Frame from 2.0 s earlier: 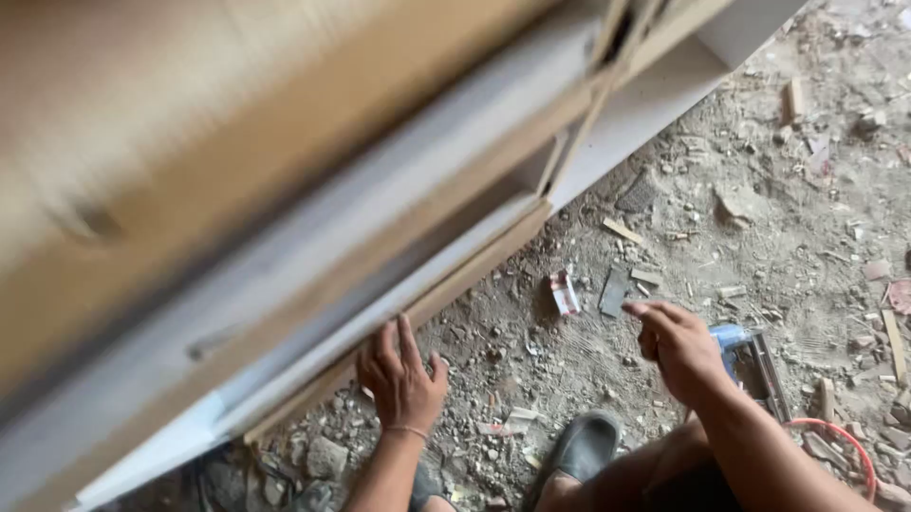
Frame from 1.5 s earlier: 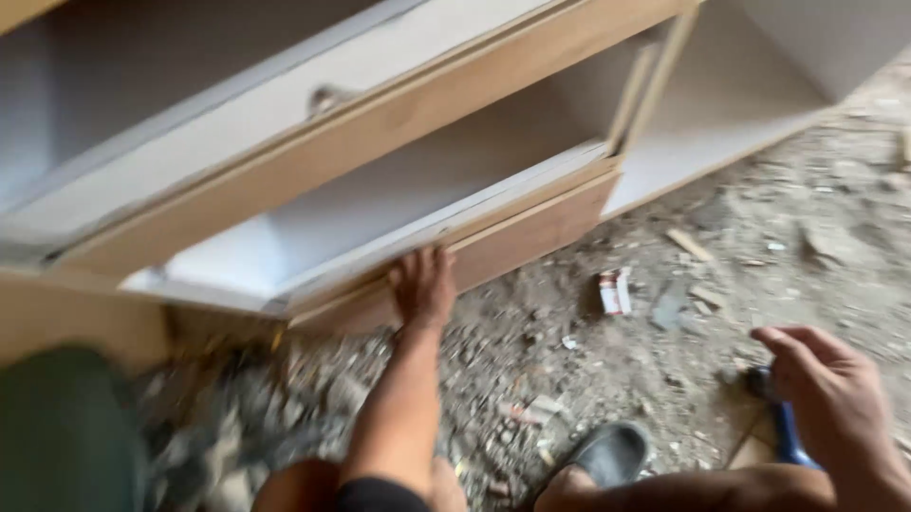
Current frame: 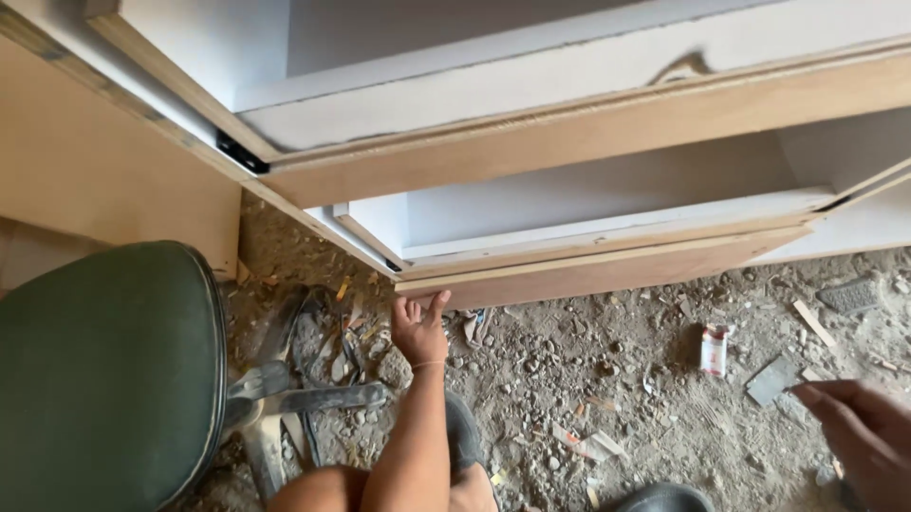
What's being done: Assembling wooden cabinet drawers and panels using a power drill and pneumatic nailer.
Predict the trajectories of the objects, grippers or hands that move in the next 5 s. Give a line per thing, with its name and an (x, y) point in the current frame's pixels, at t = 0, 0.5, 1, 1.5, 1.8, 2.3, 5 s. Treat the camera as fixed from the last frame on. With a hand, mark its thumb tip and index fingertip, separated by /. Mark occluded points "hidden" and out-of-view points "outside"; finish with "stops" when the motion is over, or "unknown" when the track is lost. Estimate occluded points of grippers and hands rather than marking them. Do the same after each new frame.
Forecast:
left hand: (448, 291)/(419, 287) (451, 283)/(408, 279) (442, 304)/(422, 302) (546, 295)/(538, 247) (522, 274)/(530, 239) (571, 315)/(578, 291) (555, 390)/(567, 381)
right hand: (813, 398)/(803, 394) (685, 374)/(687, 372) (692, 384)/(694, 381) (660, 401)/(662, 394) (693, 420)/(695, 409) (671, 433)/(668, 428) unknown

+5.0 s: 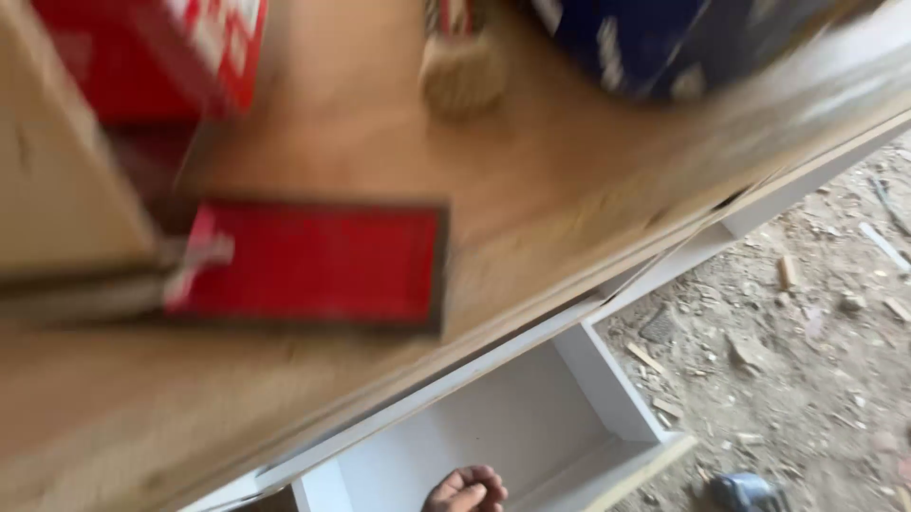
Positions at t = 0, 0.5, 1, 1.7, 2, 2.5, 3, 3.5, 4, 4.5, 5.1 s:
teal cordless drill: hidden hidden hidden hidden outside (567, 405) (582, 421) (582, 418) (582, 405) stops
small black screw: hidden hidden hidden (728, 451) (644, 409) (576, 374) (541, 357) (537, 355) (541, 350) hidden hidden
left hand: (472, 479)/(480, 464) (608, 379)/(608, 388) outside (723, 423)/(709, 435) (646, 398)/(644, 402) (530, 356)/(534, 340) (524, 336)/(537, 326) (521, 335)/(533, 326) (524, 334)/(530, 329) (531, 336)/(535, 324) (532, 336)/(535, 328)

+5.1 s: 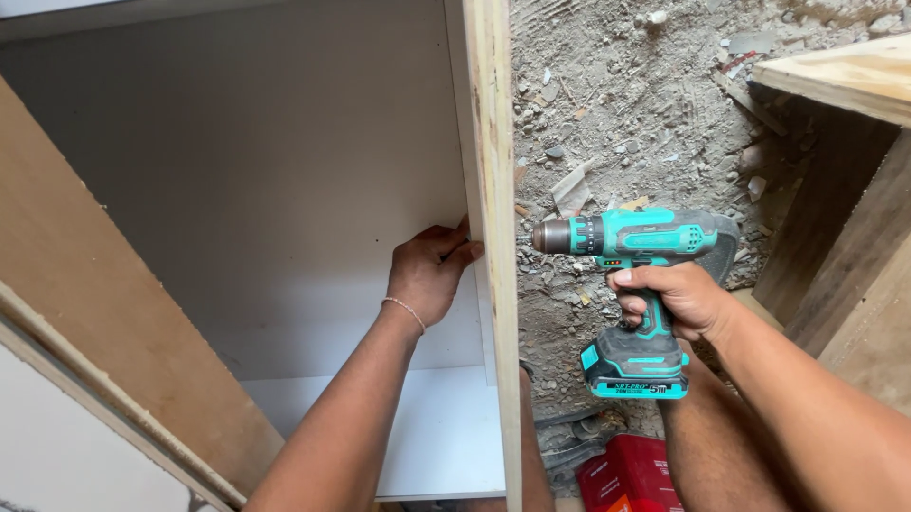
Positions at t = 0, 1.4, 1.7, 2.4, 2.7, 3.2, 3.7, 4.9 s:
teal cordless drill: (643, 277) (747, 393) (747, 396) (746, 289) (718, 226) (712, 212) (705, 190) (681, 198)
small black screw: hidden (511, 401) (507, 413) (654, 167) (569, 152) (566, 146) (554, 147) hidden
left hand: (478, 244)/(472, 229) (518, 418)/(523, 389) (517, 423)/(522, 399) (512, 150)/(489, 135) (508, 145)/(506, 122) (511, 168)/(500, 154) (503, 144)/(504, 157) (510, 155)/(505, 153)
right hand: (618, 273)/(618, 285) (731, 431)/(699, 361) (732, 437)/(705, 370) (768, 305)/(745, 289) (698, 227)/(671, 226) (686, 215)/(663, 212) (678, 202)/(677, 206) (658, 210)/(658, 214)

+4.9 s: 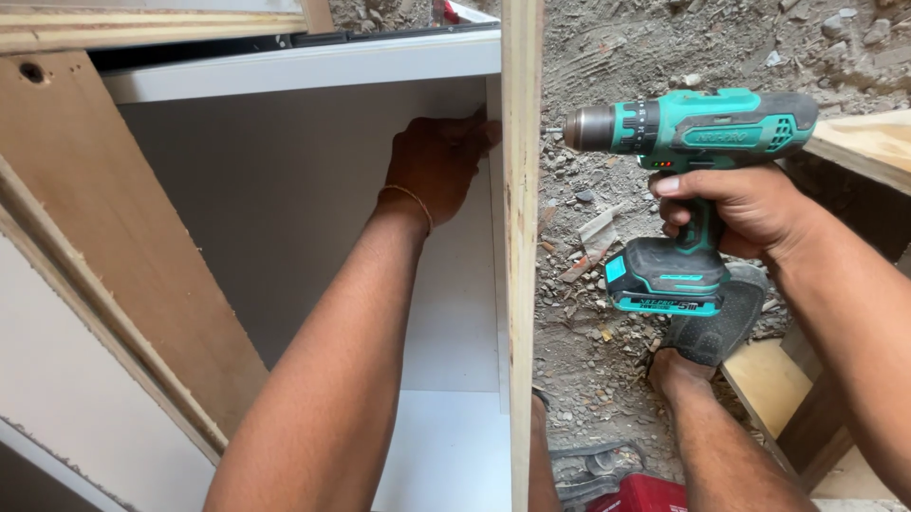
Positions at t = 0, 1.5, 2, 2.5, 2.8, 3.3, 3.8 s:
teal cordless drill: (690, 171) hidden hidden hidden outside outside (713, 503)
small black screw: hidden outside outside hidden outside (598, 451) (566, 428)
left hand: (497, 124)/(494, 122) outside outside unknown

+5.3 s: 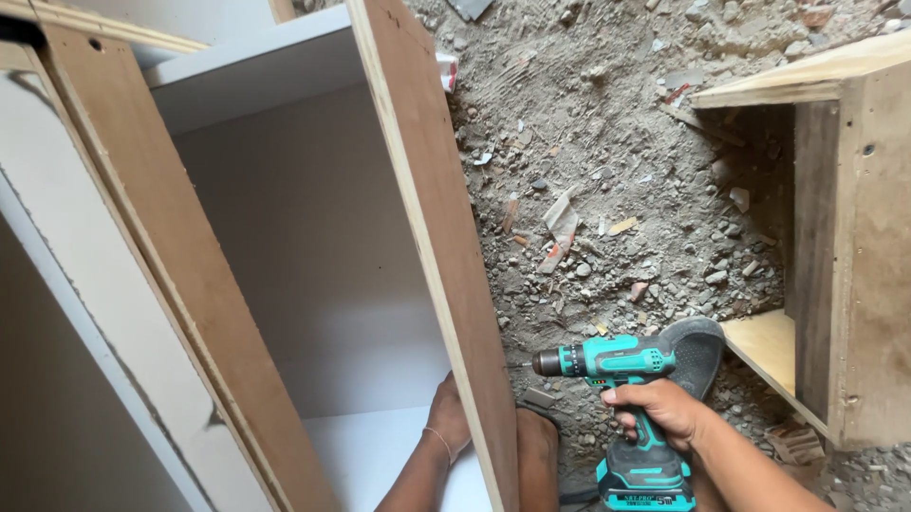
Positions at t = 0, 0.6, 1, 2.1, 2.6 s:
white drawer with plywood front: (356, 270) (356, 270) (356, 270) hidden (201, 407)

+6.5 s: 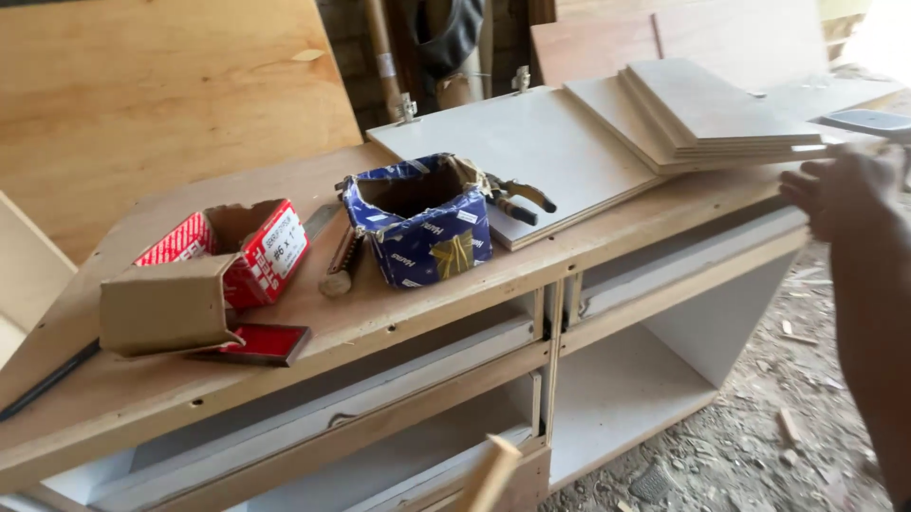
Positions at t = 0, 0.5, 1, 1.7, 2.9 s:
thin plywood strip: hidden (406, 485) (426, 465) (437, 459) (432, 455)
right hand: (851, 145)/(809, 157) (612, 387)/(602, 385) (502, 426)/(512, 424) (508, 425)/(510, 423) (505, 421)/(505, 417)

